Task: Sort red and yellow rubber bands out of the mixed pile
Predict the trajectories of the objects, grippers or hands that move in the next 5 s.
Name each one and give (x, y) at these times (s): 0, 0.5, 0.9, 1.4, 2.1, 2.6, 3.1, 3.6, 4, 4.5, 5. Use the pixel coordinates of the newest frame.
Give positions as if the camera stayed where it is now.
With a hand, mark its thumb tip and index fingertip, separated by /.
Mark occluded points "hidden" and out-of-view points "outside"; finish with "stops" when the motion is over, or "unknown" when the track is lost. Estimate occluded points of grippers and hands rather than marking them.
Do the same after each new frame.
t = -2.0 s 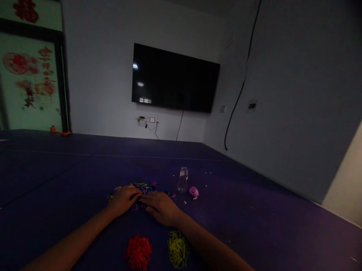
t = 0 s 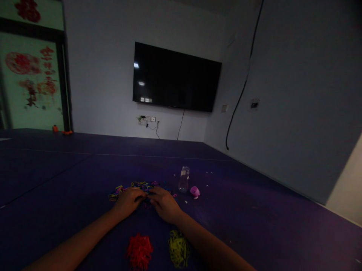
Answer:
small bunch of yellow rubber bands: hidden hidden hidden hidden hidden hidden (150, 197) (149, 197) (149, 198) (148, 198) (140, 188)
left hand: (143, 198)/(146, 201) (143, 199)/(147, 201) (142, 198)/(146, 201) (142, 194)/(146, 197) (149, 197)/(152, 201) (141, 195)/(141, 198) (149, 198)/(151, 197) (148, 198)/(149, 201) (149, 198)/(149, 201) (147, 198)/(147, 201) (139, 187)/(142, 188)
right hand: (152, 202)/(146, 199) (151, 203)/(145, 203) (151, 203)/(145, 202) (153, 200)/(147, 195) (152, 201)/(149, 203) (156, 196)/(154, 200) (154, 198)/(152, 200) (153, 201)/(151, 203) (152, 200)/(150, 202) (150, 204)/(150, 206) (153, 199)/(151, 203)

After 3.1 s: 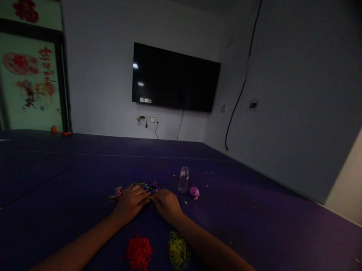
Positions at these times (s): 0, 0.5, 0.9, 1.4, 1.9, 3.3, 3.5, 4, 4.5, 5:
small bunch of yellow rubber bands: (149, 198) (148, 198) (149, 198) (148, 199) (139, 188) (140, 194) (139, 195) (144, 197) (148, 201) (147, 199)
left hand: (148, 198)/(150, 197) (147, 198)/(148, 201) (148, 198)/(148, 202) (146, 199)/(147, 201) (139, 188)/(141, 188) (139, 194)/(142, 198) (139, 195)/(142, 200) (143, 196)/(149, 195) (146, 202)/(152, 202) (148, 199)/(151, 197)

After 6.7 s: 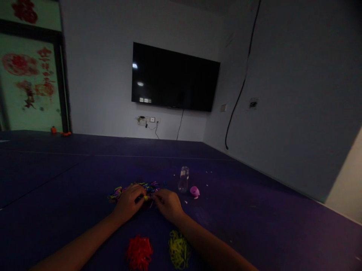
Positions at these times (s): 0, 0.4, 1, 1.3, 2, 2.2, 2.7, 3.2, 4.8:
small bunch of yellow rubber bands: (146, 198) (164, 222) (177, 235) hidden hidden hidden hidden hidden hidden
left hand: (145, 195)/(145, 200) (164, 216)/(164, 227) (174, 236)/(181, 244) (175, 228)/(173, 233) outside outside outside (156, 199)/(159, 199) unknown

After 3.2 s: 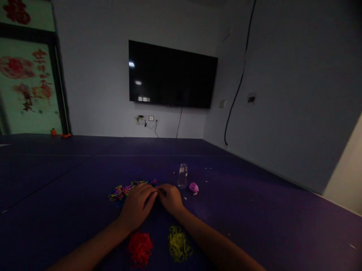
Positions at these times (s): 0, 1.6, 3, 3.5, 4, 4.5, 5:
right hand: (157, 192)/(154, 193) (152, 200)/(147, 198) (151, 202)/(147, 195) (154, 199)/(148, 195) (155, 196)/(151, 194) (163, 187)/(162, 192) (166, 187)/(163, 191)

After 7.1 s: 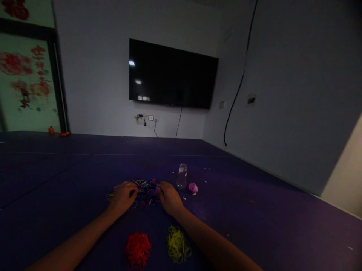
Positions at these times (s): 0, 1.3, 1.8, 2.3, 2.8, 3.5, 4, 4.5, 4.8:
left hand: (137, 190)/(140, 193) (142, 196)/(142, 203) (141, 197)/(144, 202) (142, 194)/(146, 198) (141, 196)/(144, 200) (138, 191)/(141, 194) (138, 192)/(142, 191) (141, 197)/(146, 201) (142, 198)/(145, 202)
right hand: (158, 189)/(154, 188) (158, 190)/(153, 190) (152, 201)/(144, 196) (152, 202)/(146, 198) (153, 201)/(145, 200) (154, 198)/(149, 197) (156, 193)/(152, 195) (152, 199)/(150, 202) (152, 200)/(151, 203)

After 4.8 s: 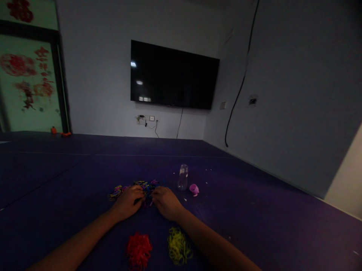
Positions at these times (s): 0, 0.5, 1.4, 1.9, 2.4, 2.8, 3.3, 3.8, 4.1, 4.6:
right hand: (153, 200)/(151, 204) (153, 200)/(151, 201) (153, 199)/(151, 200) (155, 198)/(149, 198) (156, 198)/(149, 199) (156, 197)/(149, 196) (157, 198)/(149, 198) (153, 203)/(150, 207) stops

